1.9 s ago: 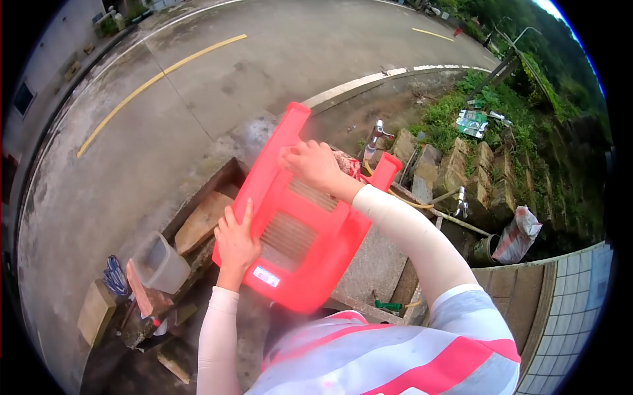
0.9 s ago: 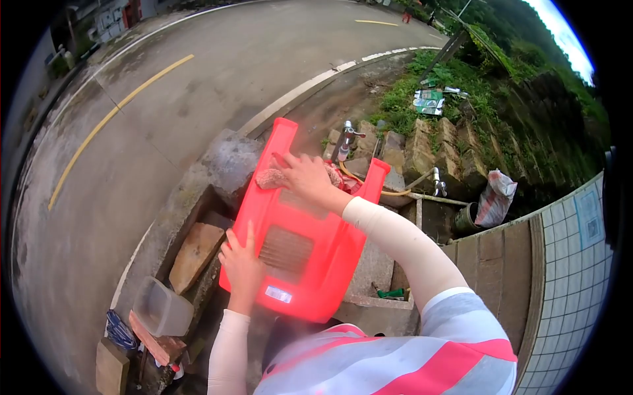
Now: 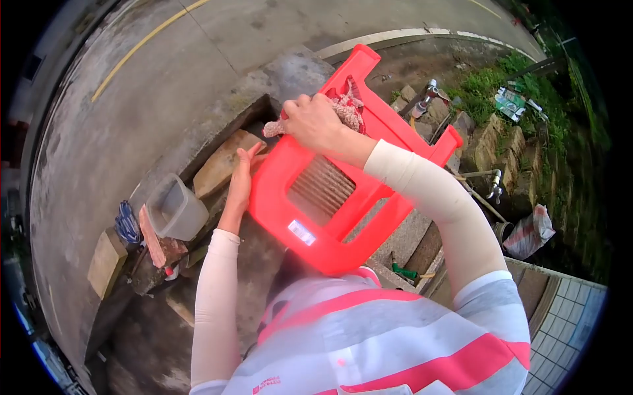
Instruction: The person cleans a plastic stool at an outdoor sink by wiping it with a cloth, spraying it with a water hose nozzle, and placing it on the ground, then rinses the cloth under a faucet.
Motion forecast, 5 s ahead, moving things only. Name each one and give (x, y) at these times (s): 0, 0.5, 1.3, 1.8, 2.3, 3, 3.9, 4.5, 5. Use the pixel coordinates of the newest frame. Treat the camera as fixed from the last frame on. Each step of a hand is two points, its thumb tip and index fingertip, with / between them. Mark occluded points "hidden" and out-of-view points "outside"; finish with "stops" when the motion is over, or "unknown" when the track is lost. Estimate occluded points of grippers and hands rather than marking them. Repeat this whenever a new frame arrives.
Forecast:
red plastic stool: (341, 178) (356, 176) (363, 168) (386, 186) (414, 202) (384, 193) (353, 197) (343, 194) (354, 197)
red and white patterned cloth: (331, 114) (335, 120) (356, 236) (437, 215) (419, 243) (415, 230) (449, 177) (387, 234) (420, 233)
left hand: (240, 147)/(262, 146) (274, 142)/(286, 154) (291, 142)/(300, 152) (309, 161)/(321, 168) (364, 206)/(355, 223) (368, 242)/(345, 238) (344, 255)/(322, 261) (334, 259)/(311, 267) (283, 233)/(265, 252)
right hand: (297, 130)/(295, 123) (339, 131)/(338, 119) (361, 250)/(357, 235) (455, 201)/(446, 193) (437, 228)/(427, 217) (412, 245)/(416, 232) (449, 182)/(454, 166) (395, 242)/(385, 229) (420, 232)/(423, 227)

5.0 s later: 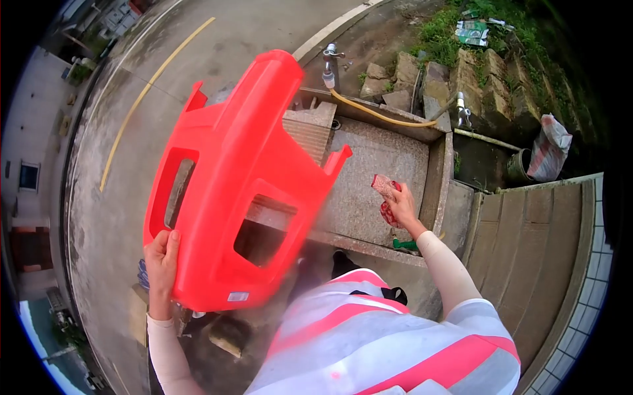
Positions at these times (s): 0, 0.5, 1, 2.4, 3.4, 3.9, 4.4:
red plastic stool: (237, 188) (268, 197) (312, 176) (323, 154) (308, 177) (300, 165) (305, 165)
red and white patterned cloth: (388, 197) (385, 198) (408, 236) (414, 239) (377, 195) (273, 199) (367, 223)
left hand: (175, 231)/(173, 249) (186, 247)/(181, 261) (238, 249)/(222, 249) (246, 168)/(245, 158) (227, 141)/(230, 166) (236, 122)/(235, 148) (233, 119)/(231, 146)
right hand: (386, 197)/(388, 189) (397, 181)/(389, 178) (428, 210)/(420, 203) (412, 242)/(411, 226) (365, 206)/(365, 174) (284, 213)/(268, 207) (394, 240)/(383, 240)

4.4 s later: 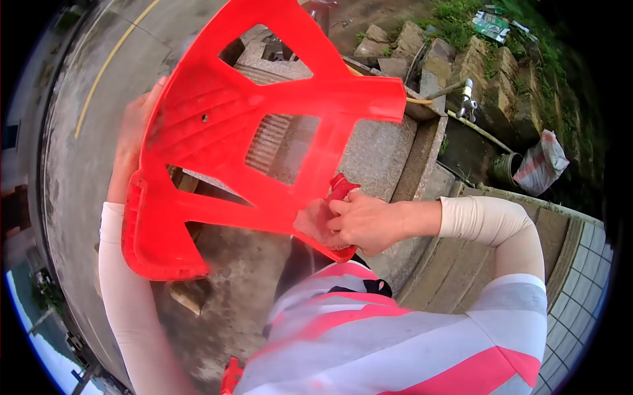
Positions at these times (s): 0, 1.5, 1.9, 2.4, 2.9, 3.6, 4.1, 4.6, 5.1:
red plastic stool: (252, 138) (211, 137) (156, 155) (163, 192) (177, 190) (196, 199) (181, 235) (166, 273) (184, 207)
red and white patterned cloth: (324, 215) (260, 195) hidden hidden hidden hidden hidden hidden hidden
left hand: (164, 79)/(161, 112) (130, 147)/(142, 159) (139, 168)/(152, 180) (160, 195)/(171, 207) (168, 182)/(176, 193) (186, 155)/(180, 167) (151, 205)/(154, 201) (126, 259)/(118, 253) (198, 245)/(191, 234)
right hand: (354, 243)/(341, 239) (248, 204)/(243, 204) (202, 232)/(189, 219) (246, 163)/(246, 165) (243, 187)/(240, 189) (228, 193)/(221, 197) (205, 194)/(191, 199) unknown

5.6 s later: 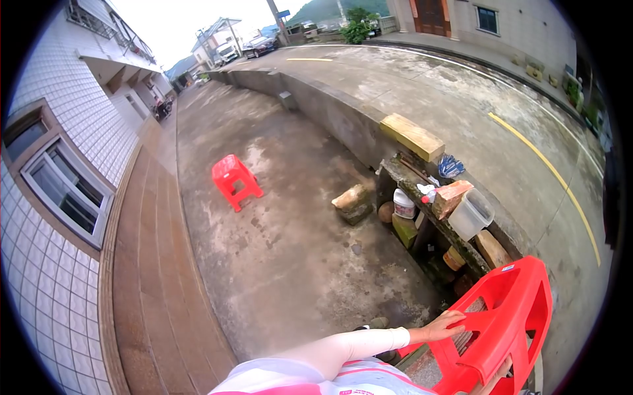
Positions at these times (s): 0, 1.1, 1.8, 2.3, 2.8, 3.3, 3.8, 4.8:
left hand: (461, 329)/(465, 316) (454, 337)/(471, 304) (469, 347)/(498, 309) (466, 355)/(496, 316) (467, 361)/(499, 318) stops

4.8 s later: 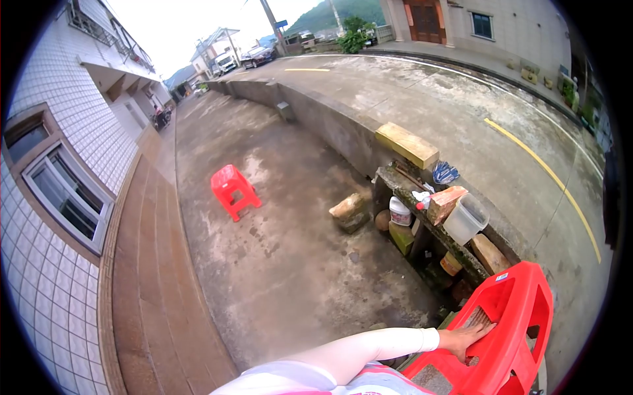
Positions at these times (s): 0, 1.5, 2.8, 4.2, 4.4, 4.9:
red plastic stool: (497, 331) (517, 346) (508, 346) (539, 323) (538, 322) (535, 352)
red and white patterned cloth: hidden (508, 371) (468, 339) (502, 302) (522, 296) (489, 340)
left hand: (465, 362)/(495, 321) (486, 338)/(512, 309) (506, 309)/(513, 298) (532, 296)/(535, 280) (543, 284)/(546, 273) (559, 323)/(559, 312)

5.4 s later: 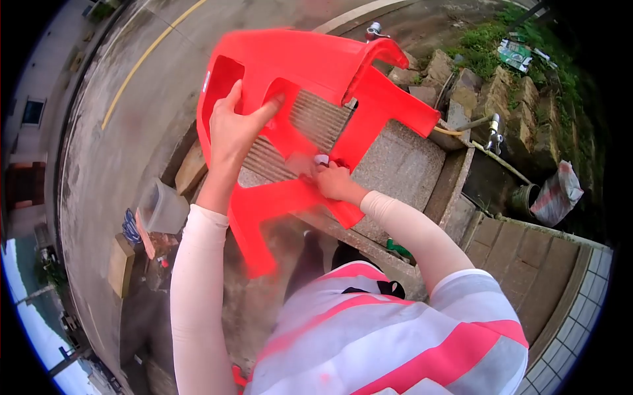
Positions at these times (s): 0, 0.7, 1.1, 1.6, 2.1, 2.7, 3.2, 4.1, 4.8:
red plastic stool: (297, 133) (320, 125) (334, 124) (318, 132) (322, 142) (319, 133) (281, 161) (273, 169) (308, 122)
red and white patterned cloth: (312, 168) (303, 179) (300, 182) (281, 193) (298, 215) (294, 173) (258, 205) (281, 204) (279, 196)
left hand: (279, 103)/(244, 87) (351, 129)/(311, 88) (304, 168)/(252, 134) (271, 172)/(235, 144) (270, 172)/(237, 145) (260, 179)/(248, 165) (232, 209)/(224, 196) (292, 173)/(244, 136) (257, 103)/(222, 82)
right hand: (322, 181)/(321, 177) (296, 191)/(294, 183) (299, 196)/(293, 189) (286, 212)/(286, 207) (305, 217)/(301, 212) (293, 196)/(287, 193) (267, 229)/(260, 223) (286, 210)/(280, 203) (279, 213)/(271, 193)

